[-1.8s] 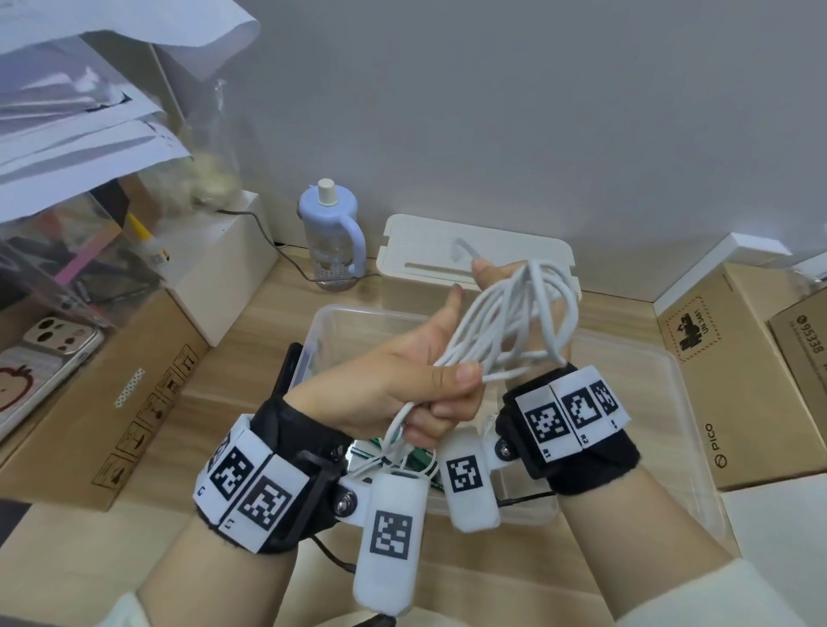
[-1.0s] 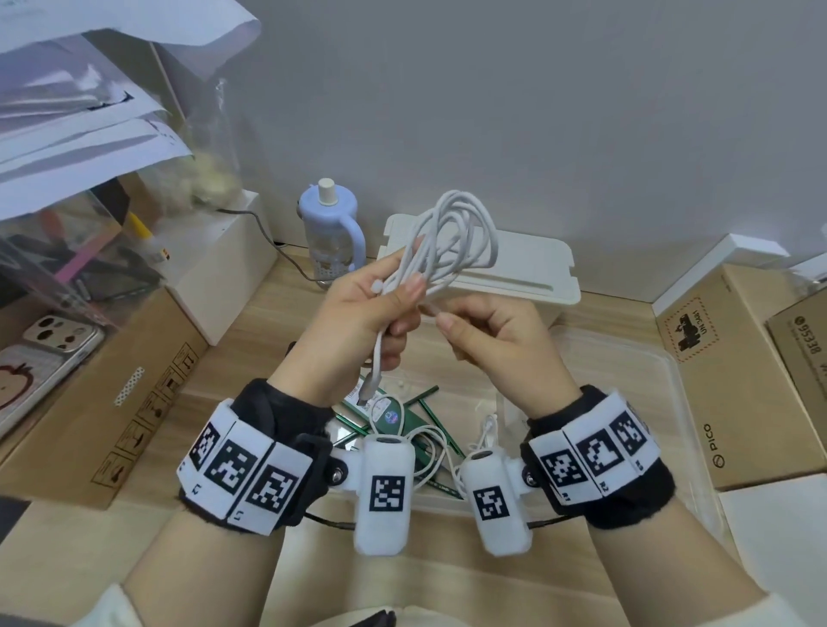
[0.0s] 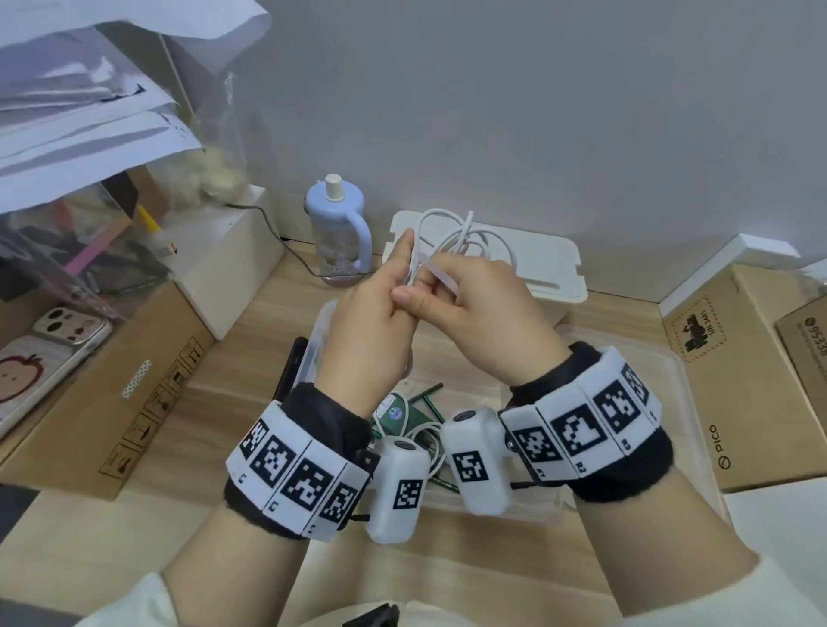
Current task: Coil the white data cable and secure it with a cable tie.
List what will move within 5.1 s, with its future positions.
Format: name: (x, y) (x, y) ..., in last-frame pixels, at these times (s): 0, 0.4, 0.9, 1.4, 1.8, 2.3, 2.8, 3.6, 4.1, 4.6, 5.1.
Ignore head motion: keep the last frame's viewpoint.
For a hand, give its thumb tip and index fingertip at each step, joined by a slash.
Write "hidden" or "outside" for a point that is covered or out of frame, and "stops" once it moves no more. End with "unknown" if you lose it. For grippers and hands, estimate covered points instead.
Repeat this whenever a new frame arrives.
white data cable: (437, 252) (435, 262) (445, 253) (441, 253) (449, 251) (451, 250) (453, 255) (455, 242) (432, 255) (420, 269) (376, 246)
white cable tie: (439, 274) (433, 272) (425, 270) (498, 268) (454, 264) (453, 261) (451, 267) (449, 272) (448, 275) (447, 278) (430, 302)
left hand: (417, 286)/(420, 220) (445, 277)/(424, 181) (453, 298)/(445, 282) (417, 243)/(433, 274) (416, 244)/(438, 275) (429, 234)/(445, 269) (425, 243)/(443, 278) (451, 258)/(440, 286) (446, 271)/(432, 294) (447, 280)/(403, 238) (380, 260)/(351, 220)
right hand: (388, 290)/(420, 311) (440, 267)/(447, 298) (448, 272)/(456, 301) (435, 272)/(459, 251) (479, 249)/(473, 267) (488, 251)/(471, 269) (471, 260)/(461, 276) (450, 261)/(465, 268) (456, 265)/(466, 294) (472, 254)/(474, 291) (492, 264)/(503, 290)

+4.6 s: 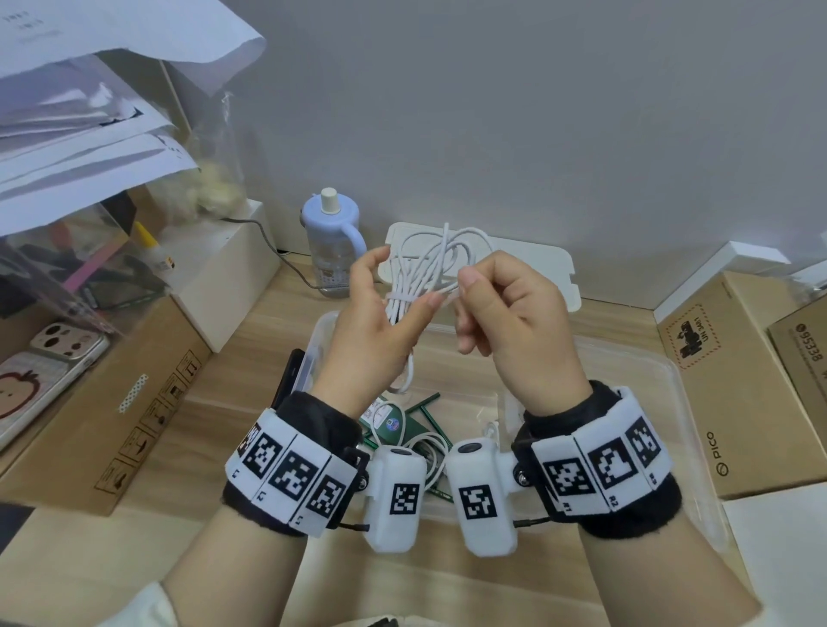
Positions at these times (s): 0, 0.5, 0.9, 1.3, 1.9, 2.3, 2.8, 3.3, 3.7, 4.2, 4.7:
white data cable: (413, 282) (372, 261) (417, 287) (420, 303) (419, 301) (422, 303) (437, 297) (446, 296) (449, 299) (456, 308) (455, 316)
white cable tie: (439, 291) (424, 314) (414, 329) (417, 332) (420, 329) (421, 314) (435, 301) (444, 296) (445, 300) (454, 307) (450, 314)
left hand: (440, 292)/(397, 252) (374, 273)/(345, 235) (409, 307)/(372, 245) (408, 321)/(392, 321) (409, 318)/(405, 323) (409, 309)/(426, 311) (436, 316)/(436, 294) (440, 310)/(452, 296) (447, 313)/(456, 295) (448, 318)/(461, 304) (445, 322)/(460, 313)
right hand: (462, 268)/(465, 304) (483, 276)/(494, 302) (419, 333)/(410, 348) (428, 339)/(420, 359) (430, 337)/(422, 340) (455, 302)/(431, 321) (466, 278)/(458, 294) (483, 283)/(472, 274) (482, 254)/(477, 268) (470, 300)/(468, 296) (459, 308)/(458, 309)

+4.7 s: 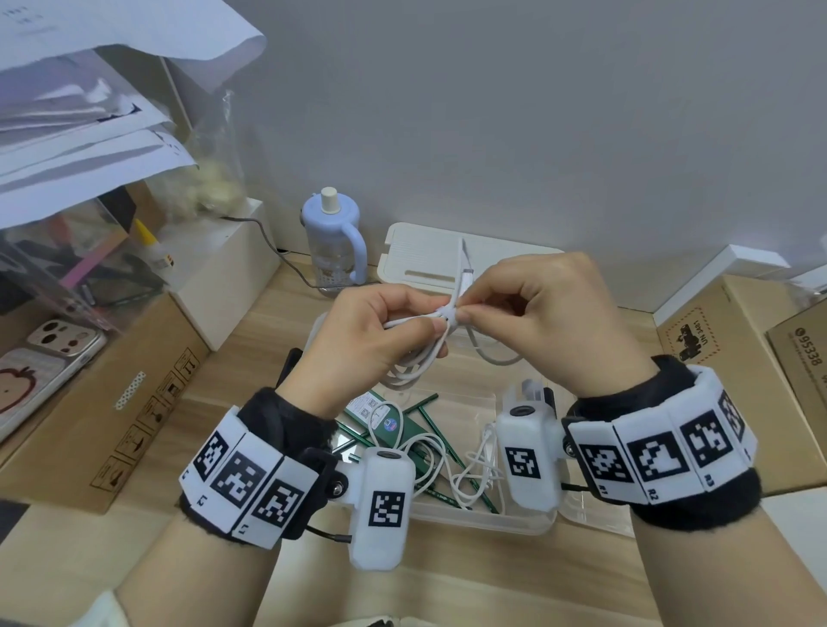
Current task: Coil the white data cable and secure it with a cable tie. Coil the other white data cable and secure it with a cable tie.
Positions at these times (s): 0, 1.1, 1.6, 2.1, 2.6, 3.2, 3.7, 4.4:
white data cable: (448, 314) (448, 276) (490, 286) (515, 295) (431, 375) (435, 399) stops
white data cable: (452, 468) (452, 468) (452, 468) (452, 468) (452, 468) (418, 420) (456, 288) (475, 306)
white cable tie: (447, 314) (441, 279) hidden hidden hidden hidden hidden hidden
left hand: (442, 322)/(457, 313) (427, 281)/(417, 283) (455, 314)/(440, 310) (423, 334)/(416, 318) (410, 381)/(412, 377) (411, 392)/(415, 390) (438, 323)/(458, 294) (401, 267)/(401, 292)
right hand: (456, 308)/(455, 308) (451, 286)/(442, 312) (456, 296)/(453, 297) (481, 308)/(491, 306) (446, 410)/(457, 402) (413, 384)/(416, 362) (463, 264)/(452, 297) (514, 293)/(498, 297)

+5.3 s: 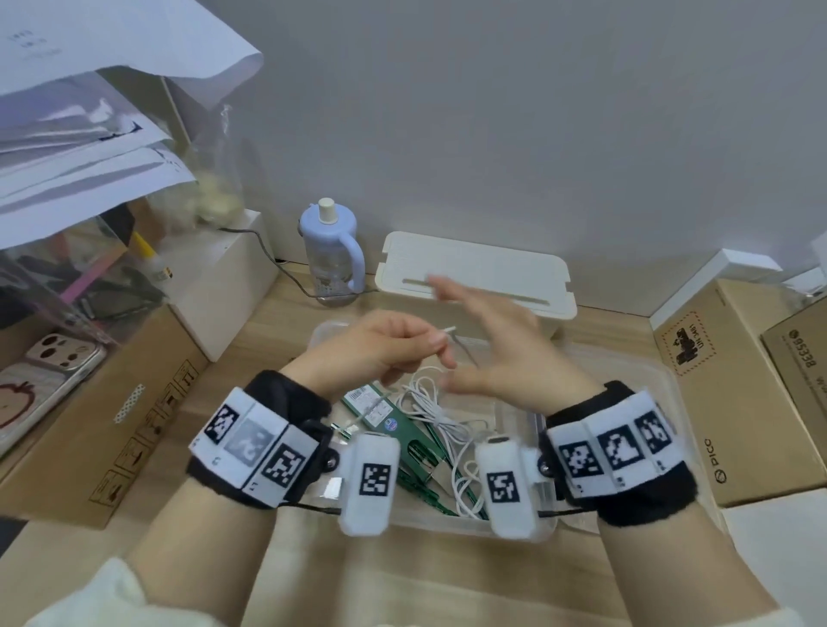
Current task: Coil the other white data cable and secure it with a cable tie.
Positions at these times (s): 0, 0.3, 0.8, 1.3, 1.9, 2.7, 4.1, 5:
white data cable: (455, 346) (451, 298) (452, 335) (471, 275) (397, 339) (422, 327) (430, 375) (392, 324)
left hand: (451, 337)/(449, 364) (394, 329)/(418, 337) (443, 333)/(436, 356) (405, 323)/(396, 342) (277, 207)/(318, 189) (430, 300)/(470, 290) (452, 353)/(419, 262) (418, 288)/(373, 222)
right hand: (432, 374)/(423, 284) (506, 284)/(500, 308) (429, 340)/(413, 320) (545, 273)/(551, 272) (447, 390)/(472, 407) (474, 312)/(469, 347) (436, 379)/(450, 376) (405, 344)/(416, 375)

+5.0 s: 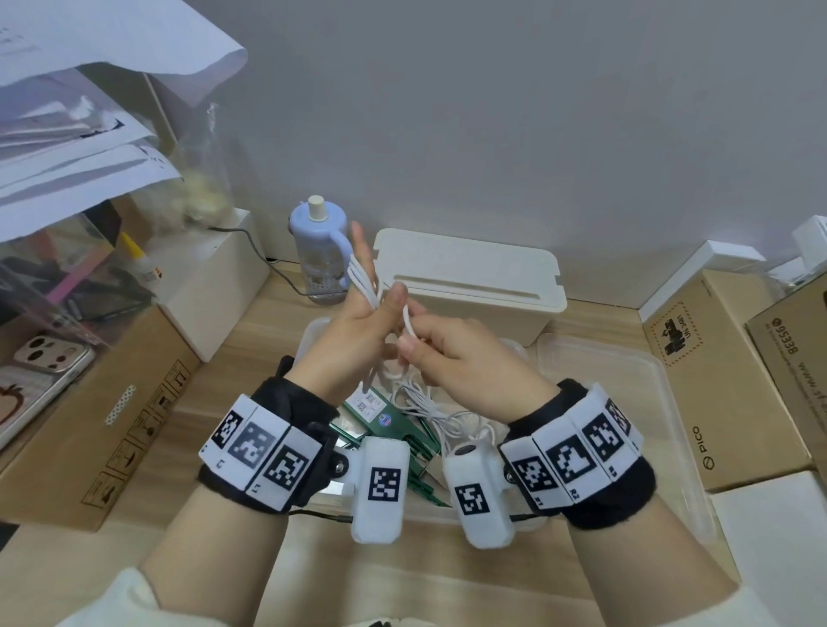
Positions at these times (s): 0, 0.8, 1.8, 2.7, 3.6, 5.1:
white data cable: (381, 317) (419, 352) (394, 343) (398, 361) (391, 341) (405, 338)
left hand: (408, 282)/(362, 217) (457, 395)/(469, 349) (431, 307)/(414, 250) (444, 378)/(442, 303) (420, 318)/(399, 233) (463, 359)/(410, 251)
right hand: (396, 338)/(407, 368) (419, 364)/(427, 352) (415, 328)/(421, 365) (429, 376)/(440, 358) (425, 337)/(405, 319) (443, 351)/(434, 322)

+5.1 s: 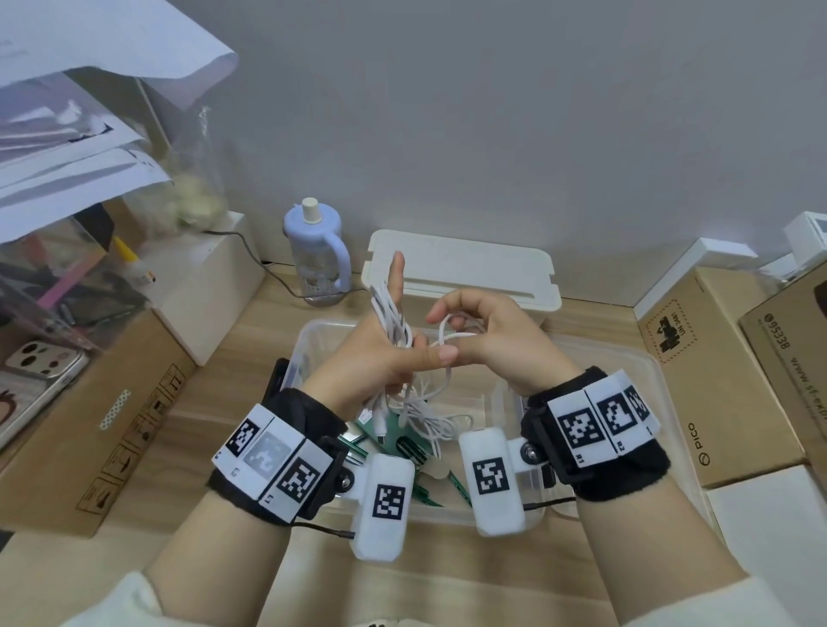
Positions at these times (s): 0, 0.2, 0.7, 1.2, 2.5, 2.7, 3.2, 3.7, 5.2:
white data cable: (398, 339) (398, 342) (390, 358) (380, 346) (418, 373) (415, 372) (382, 335) (414, 359) (438, 377)
left hand: (456, 358)/(403, 251) (438, 362)/(402, 248) (430, 345)/(422, 259) (439, 337)/(452, 264) (459, 411)/(460, 357) (462, 407)/(496, 343) (415, 301)/(393, 246) (456, 351)/(476, 325) (469, 406)/(478, 377)
right hand: (436, 351)/(426, 322) (440, 345)/(420, 306) (458, 297)/(455, 308) (433, 312)/(420, 324) (433, 341)/(444, 333) (445, 309)/(443, 322) (399, 349)/(406, 377) (416, 315)/(398, 323) (456, 363)/(426, 287)

